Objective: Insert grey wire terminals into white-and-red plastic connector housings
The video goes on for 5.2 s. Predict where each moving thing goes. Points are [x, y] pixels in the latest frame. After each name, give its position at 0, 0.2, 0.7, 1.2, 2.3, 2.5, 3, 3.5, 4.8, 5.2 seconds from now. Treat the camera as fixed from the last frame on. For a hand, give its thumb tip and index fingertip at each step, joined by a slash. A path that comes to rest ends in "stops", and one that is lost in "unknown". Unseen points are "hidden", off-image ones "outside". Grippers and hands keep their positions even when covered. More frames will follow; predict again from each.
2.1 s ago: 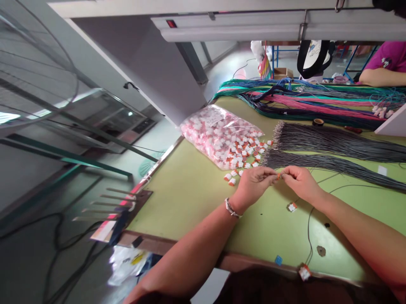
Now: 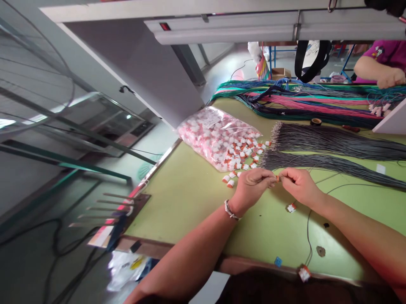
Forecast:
grey wire with terminals: [328, 177] [328, 178] [328, 177] [328, 177] [327, 176] [326, 176] [326, 176] [319, 173] [316, 171] [320, 174]
left hand: [276, 178]/[276, 183] [275, 177]/[276, 182] [279, 182]/[279, 171] [280, 184]/[278, 175] [278, 177]/[279, 179] [278, 173]/[275, 181] [279, 175]/[275, 180] [278, 178]/[274, 175] stops
right hand: [283, 180]/[279, 185] [282, 180]/[279, 187] [281, 179]/[280, 184] [280, 179]/[279, 184] [282, 179]/[283, 186] [281, 178]/[282, 182] [281, 176]/[282, 183] [280, 175]/[277, 177] [281, 175]/[281, 182] [280, 176]/[282, 183]

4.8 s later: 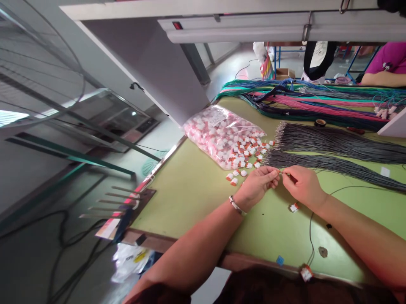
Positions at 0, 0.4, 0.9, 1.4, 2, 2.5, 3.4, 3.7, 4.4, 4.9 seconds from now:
white-and-red connector housing: [278, 172] [280, 173] [283, 175] [278, 175] [280, 174] [281, 175] [280, 176] [281, 179] [281, 181] [281, 182]
grey wire with terminals: [320, 171] [324, 175] [333, 178] [320, 172] [321, 173] [321, 173] [322, 174] [322, 174] [326, 176] [328, 178]
left hand: [280, 173]/[279, 174] [284, 175]/[279, 173] [280, 177]/[281, 175] [281, 178]/[279, 174] [275, 173]/[279, 166] [277, 175]/[279, 177] [276, 177]/[279, 178] [276, 178]/[281, 179] [273, 180]/[279, 181] [274, 181]/[279, 181]
right hand: [285, 175]/[285, 181] [284, 176]/[285, 183] [284, 176]/[284, 181] [282, 176]/[276, 178] [283, 175]/[280, 178] [284, 176]/[280, 177] [283, 176]/[280, 183] [282, 178]/[280, 183] [281, 179]/[282, 187] [281, 179]/[285, 188]

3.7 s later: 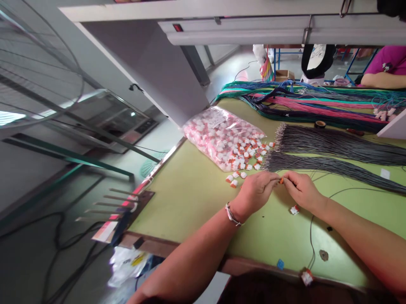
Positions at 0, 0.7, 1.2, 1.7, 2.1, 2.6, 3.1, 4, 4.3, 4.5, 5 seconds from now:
white-and-red connector housing: [282, 181] [281, 183] [281, 184] [281, 184] [281, 185] [283, 184] [284, 185] [279, 177] [278, 178] [275, 175] [272, 171]
grey wire with terminals: [323, 176] [326, 178] [329, 180] [332, 182] [333, 182] [335, 185] [338, 186] [325, 175] [322, 174] [328, 178] [332, 177]
left hand: [276, 180]/[282, 181] [274, 182]/[280, 183] [274, 183]/[280, 183] [275, 182]/[281, 183] [276, 182]/[280, 183] [274, 183]/[281, 183] [275, 183]/[282, 184] [280, 175]/[280, 178] [279, 174]/[277, 181] [278, 172]/[275, 178] [273, 171]/[276, 169]
right hand: [283, 180]/[280, 185] [282, 181]/[282, 189] [281, 181]/[285, 190] [281, 182]/[286, 191] [282, 182]/[286, 190] [282, 183]/[288, 191] [283, 183]/[285, 188] [287, 178]/[286, 183] [284, 178]/[286, 184] [286, 177]/[286, 184] [290, 169]/[288, 174]

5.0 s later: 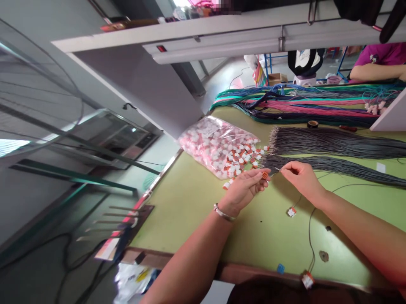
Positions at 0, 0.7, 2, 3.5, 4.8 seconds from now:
white-and-red connector housing: [265, 175] [270, 187] [281, 180] hidden [276, 179]
grey wire with terminals: [324, 176] [302, 190] [295, 205] hidden [313, 177]
white-and-red connector housing: hidden hidden hidden [257, 176] [271, 183]
left hand: [265, 175]/[269, 172] [270, 191]/[273, 184] [280, 179]/[277, 181] [265, 179]/[259, 177] [274, 188]/[272, 181]
right hand: [282, 172]/[281, 177] [291, 160]/[290, 164] [277, 183]/[272, 179] unknown

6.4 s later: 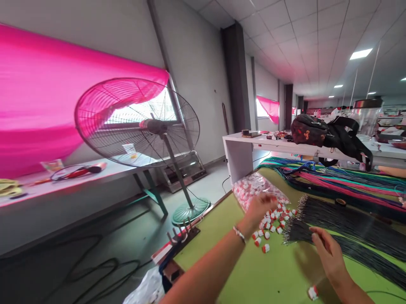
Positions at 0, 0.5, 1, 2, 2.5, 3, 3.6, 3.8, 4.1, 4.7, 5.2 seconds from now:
grey wire with terminals: [334, 264] [327, 266] [328, 259] [326, 261] [321, 273] [320, 277] [349, 255] stops
white-and-red connector housing: hidden hidden hidden [301, 234] [301, 243] [303, 243] [304, 244] [304, 245] [303, 244] [306, 248] [304, 244]
left hand: [280, 201]/[277, 198] [263, 137]/[260, 134] [259, 159]/[259, 159] [301, 229]/[298, 230] [302, 237]/[304, 239] [303, 239]/[303, 238] [304, 242]/[304, 240] [304, 241]/[304, 239] [303, 240]/[303, 239] [309, 248]/[306, 245] [305, 241]/[303, 240]
right hand: [311, 238]/[308, 232] [320, 228]/[319, 230] [316, 229]/[312, 225] [311, 234]/[310, 231] [312, 243]/[313, 247] [313, 246]/[313, 250] [313, 247]/[314, 252] [314, 249]/[315, 253] [313, 249]/[314, 253] [312, 249]/[313, 253] [313, 246]/[313, 249]

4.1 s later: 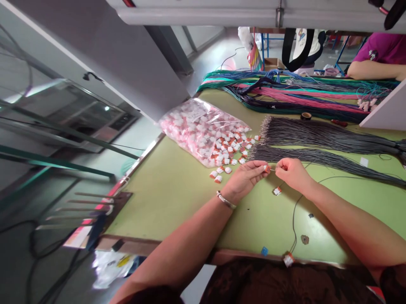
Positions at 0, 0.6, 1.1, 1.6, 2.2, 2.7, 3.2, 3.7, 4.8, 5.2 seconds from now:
white-and-red connector housing: [266, 169] [270, 171] [267, 169] [271, 172] [278, 218] stops
white-and-red connector housing: [277, 191] [277, 191] [277, 191] [277, 191] [293, 209] [289, 206] stops
white-and-red connector housing: hidden hidden hidden hidden hidden hidden hidden [236, 150] [267, 171] [264, 170]
grey wire with terminals: hidden hidden hidden hidden hidden [262, 178] [260, 173] [268, 168] [273, 171] [273, 168]
left hand: [266, 168]/[266, 165] [273, 173]/[270, 170] [269, 169]/[267, 167] [273, 173]/[270, 171] [274, 218]/[278, 216] [245, 161]/[252, 160] [242, 158]/[242, 155] [242, 152]/[244, 152] [269, 173]/[269, 170] [266, 169]/[265, 166]
right hand: [277, 171]/[278, 174] [276, 172]/[277, 174] [277, 169]/[277, 171] [275, 172]/[277, 174] [273, 165]/[269, 161] [271, 173]/[272, 176] [268, 170]/[266, 172] [274, 167]/[273, 171] [275, 171]/[276, 176] [274, 166]/[275, 170]

